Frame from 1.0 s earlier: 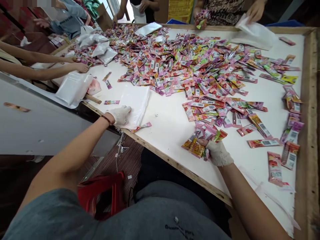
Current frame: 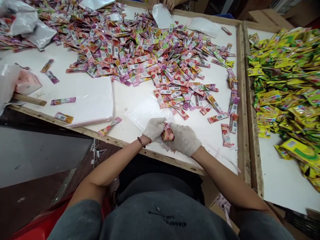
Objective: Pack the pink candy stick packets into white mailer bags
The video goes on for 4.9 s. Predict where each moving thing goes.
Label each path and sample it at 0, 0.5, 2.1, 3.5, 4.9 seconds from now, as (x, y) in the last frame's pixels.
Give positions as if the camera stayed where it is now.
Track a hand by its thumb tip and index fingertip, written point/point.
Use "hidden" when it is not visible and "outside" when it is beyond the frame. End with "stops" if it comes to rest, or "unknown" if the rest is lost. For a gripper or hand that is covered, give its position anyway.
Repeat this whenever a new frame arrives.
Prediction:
bunch of pink candy packets: (169, 133) (169, 129) (170, 127) (185, 43) hidden
white mailer bag: (145, 115) (150, 109) (152, 104) (181, 67) (166, 110)
left hand: (166, 123)/(169, 126) (161, 123)/(163, 121) (162, 123)/(163, 122) unknown
right hand: (166, 139)/(169, 130) (166, 134)/(171, 126) (180, 121)/(177, 119) (197, 57)/(206, 59) (177, 128)/(175, 127)

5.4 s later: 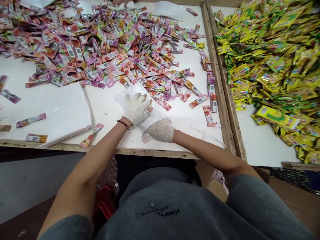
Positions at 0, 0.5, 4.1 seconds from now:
left hand: (153, 109)/(151, 105) (157, 117)/(161, 109) (129, 104)/(129, 93)
right hand: (149, 132)/(145, 131) (165, 124)/(163, 124) (194, 99)/(196, 91)

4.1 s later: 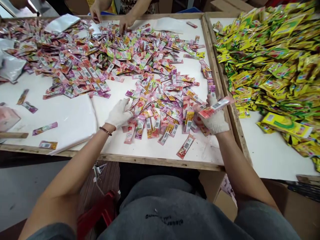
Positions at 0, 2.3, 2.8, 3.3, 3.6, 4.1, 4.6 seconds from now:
loose heap of pink candy packets: (162, 110) (164, 115) (167, 113) (163, 115) (157, 116) (155, 110) (154, 105)
right hand: (195, 107)/(198, 99) (183, 108)/(185, 99) (184, 110)/(184, 102) (173, 97)/(176, 89) (135, 92)/(125, 74) (129, 71)/(123, 57) (143, 71)/(145, 69)

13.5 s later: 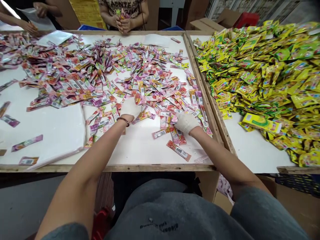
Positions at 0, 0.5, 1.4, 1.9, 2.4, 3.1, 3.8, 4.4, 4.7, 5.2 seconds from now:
white mailer bag: (59, 133) (59, 133) (59, 133) (59, 133) (59, 133) (59, 133) (67, 138) (110, 138) (113, 140) (112, 131)
bunch of pink candy packets: (174, 119) (164, 121) (147, 123) (147, 121) (120, 121) (136, 129) (143, 138) (145, 132) (141, 146) (142, 134)
small handful of pink candy packets: (138, 101) (139, 115) (125, 136) (120, 140) (114, 145) (133, 131) hidden hidden hidden hidden
left hand: (141, 108)/(138, 106) (135, 121)/(137, 113) (125, 142)/(125, 138) unknown

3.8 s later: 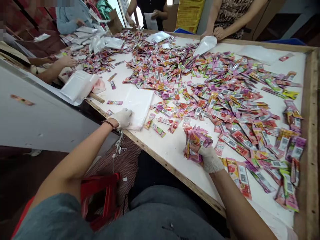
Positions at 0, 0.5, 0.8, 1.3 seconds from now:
white mailer bag: (136, 107) (162, 124) (164, 127) (168, 120)
bunch of pink candy packets: (197, 143) (200, 139) (186, 148) (191, 138)
left hand: (129, 120)/(133, 116) (177, 144)/(177, 143) (184, 138)/(178, 141) (191, 134)/(192, 137)
right hand: (187, 147)/(190, 141) (196, 145)/(204, 142) (189, 152)/(189, 147) (186, 144)/(186, 141)

